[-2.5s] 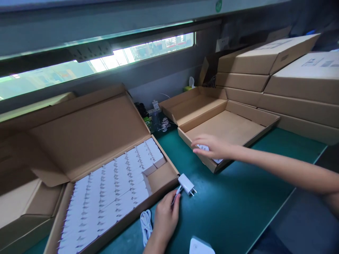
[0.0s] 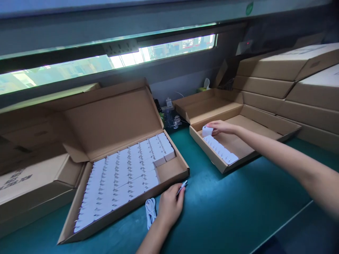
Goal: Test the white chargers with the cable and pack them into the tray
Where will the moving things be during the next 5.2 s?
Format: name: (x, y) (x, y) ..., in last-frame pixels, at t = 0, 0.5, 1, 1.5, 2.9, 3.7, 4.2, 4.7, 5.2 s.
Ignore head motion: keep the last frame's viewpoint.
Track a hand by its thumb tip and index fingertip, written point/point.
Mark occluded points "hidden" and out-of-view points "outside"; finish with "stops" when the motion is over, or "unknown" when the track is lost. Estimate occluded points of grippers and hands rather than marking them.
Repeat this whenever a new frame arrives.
coiled white USB cable: (151, 212) (151, 212) (151, 212) (151, 214) (157, 209) (158, 206) (156, 207) (162, 208) (163, 209)
bunch of white chargers: (167, 147) (167, 147) (166, 152) (167, 154) (210, 202) stops
left hand: (183, 189)/(186, 186) (184, 190)/(186, 188) (184, 191)/(186, 189) (183, 192)/(186, 189) (192, 197)/(195, 196) (194, 197)/(198, 194) (190, 201)/(194, 200) (198, 210)/(204, 209) (201, 205)/(206, 204)
right hand: (207, 127)/(205, 130) (181, 145)/(176, 134) (171, 163)/(162, 145) (173, 164)/(158, 145) (222, 221)/(195, 190) (219, 217)/(195, 190) stops

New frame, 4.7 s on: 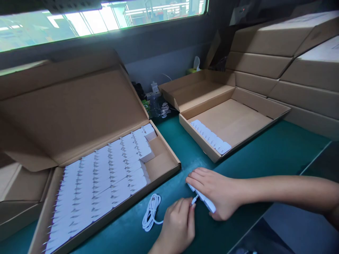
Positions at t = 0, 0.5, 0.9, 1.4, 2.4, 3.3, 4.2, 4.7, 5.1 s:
bunch of white chargers: (202, 197) (202, 197) (202, 196) (203, 196) (202, 197) (220, 199) (230, 129) (228, 135) (226, 144)
left hand: (191, 208)/(196, 205) (193, 202)/(198, 199) (189, 205)/(193, 204) (198, 217)/(204, 214) (197, 216)/(201, 220) (180, 196)/(183, 195) (182, 196)/(184, 194) stops
right hand: (212, 212)/(187, 185) (212, 211)/(187, 185) (212, 212)/(188, 185) (211, 211)/(187, 184) (213, 211)/(187, 185) (239, 213)/(204, 181) (226, 126)/(223, 120) (214, 125)/(216, 126) (210, 132)/(208, 131)

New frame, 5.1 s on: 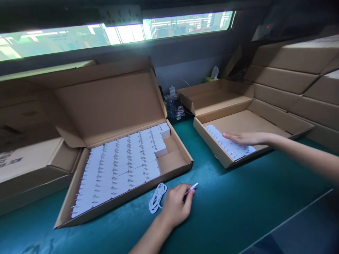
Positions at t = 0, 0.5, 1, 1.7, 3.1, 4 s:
bunch of white chargers: (160, 145) (160, 145) (158, 149) (178, 163) (200, 189) (201, 189)
left hand: (192, 192)/(195, 191) (192, 194)/(195, 193) (192, 194)/(195, 194) (181, 182)/(182, 183) (187, 190)/(191, 188) (189, 186)/(192, 188)
right hand: (224, 136)/(222, 135) (185, 151)/(182, 142) (165, 158)/(158, 144) (185, 173)/(174, 156) (200, 202)/(191, 182) (199, 198)/(192, 183)

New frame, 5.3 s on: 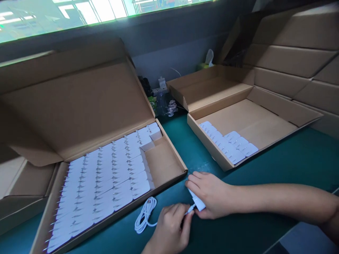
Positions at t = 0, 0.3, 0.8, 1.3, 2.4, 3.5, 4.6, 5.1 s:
bunch of white chargers: (198, 200) (198, 200) (198, 200) (198, 200) (197, 200) (197, 200) (211, 203) (267, 119)
left hand: (189, 213)/(193, 213) (189, 213)/(193, 214) (189, 212)/(193, 217) (189, 213)/(194, 214) (192, 209)/(196, 214) (179, 209)/(182, 214) (184, 207)/(185, 207) unknown
right hand: (198, 209)/(191, 192) (198, 209)/(191, 192) (198, 208)/(191, 192) (198, 208)/(191, 193) (198, 208)/(190, 193) (196, 210)/(189, 191) (220, 209)/(199, 184) (268, 128)/(256, 112)

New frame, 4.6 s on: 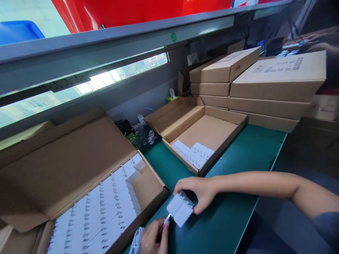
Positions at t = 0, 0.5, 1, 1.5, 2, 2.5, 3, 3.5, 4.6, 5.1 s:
coiled white USB cable: (137, 241) (136, 242) (135, 242) outside outside outside outside outside (135, 253) (136, 252)
bunch of white chargers: (181, 209) (211, 132) (209, 147) (204, 150) stops
bunch of white chargers: (127, 209) (127, 209) (127, 209) (127, 209) (131, 219) (136, 215) (140, 211) (149, 197) (202, 209) (199, 212)
right hand: (196, 215)/(174, 197) (216, 137)/(208, 127) (202, 145)/(204, 148) (142, 202)/(119, 212) (139, 222)/(119, 232) (146, 217)/(128, 225) (150, 212)/(126, 226) (157, 198)/(140, 205) (216, 225)/(190, 208) (215, 220)/(180, 208)

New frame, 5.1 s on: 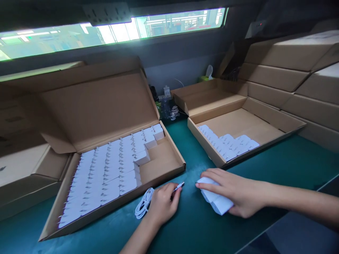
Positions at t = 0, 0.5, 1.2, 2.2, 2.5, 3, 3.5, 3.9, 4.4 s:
coiled white USB cable: (145, 202) (145, 203) (150, 202) (154, 200) (153, 201) (152, 202) (154, 201) (155, 201) (156, 198)
bunch of white chargers: (216, 195) (200, 190) stops
left hand: (179, 189)/(181, 189) (180, 190)/(181, 189) (186, 186)/(188, 185) (189, 182)/(192, 183) (189, 182)/(192, 183) (187, 193)/(190, 193) (192, 193)/(196, 193) (193, 193)/(196, 194) (190, 202)/(195, 201)
right hand: (230, 209)/(197, 185) (210, 202)/(187, 177) (209, 199)/(188, 177) (208, 198)/(188, 177) (210, 198)/(188, 177) (208, 198)/(188, 176) stops

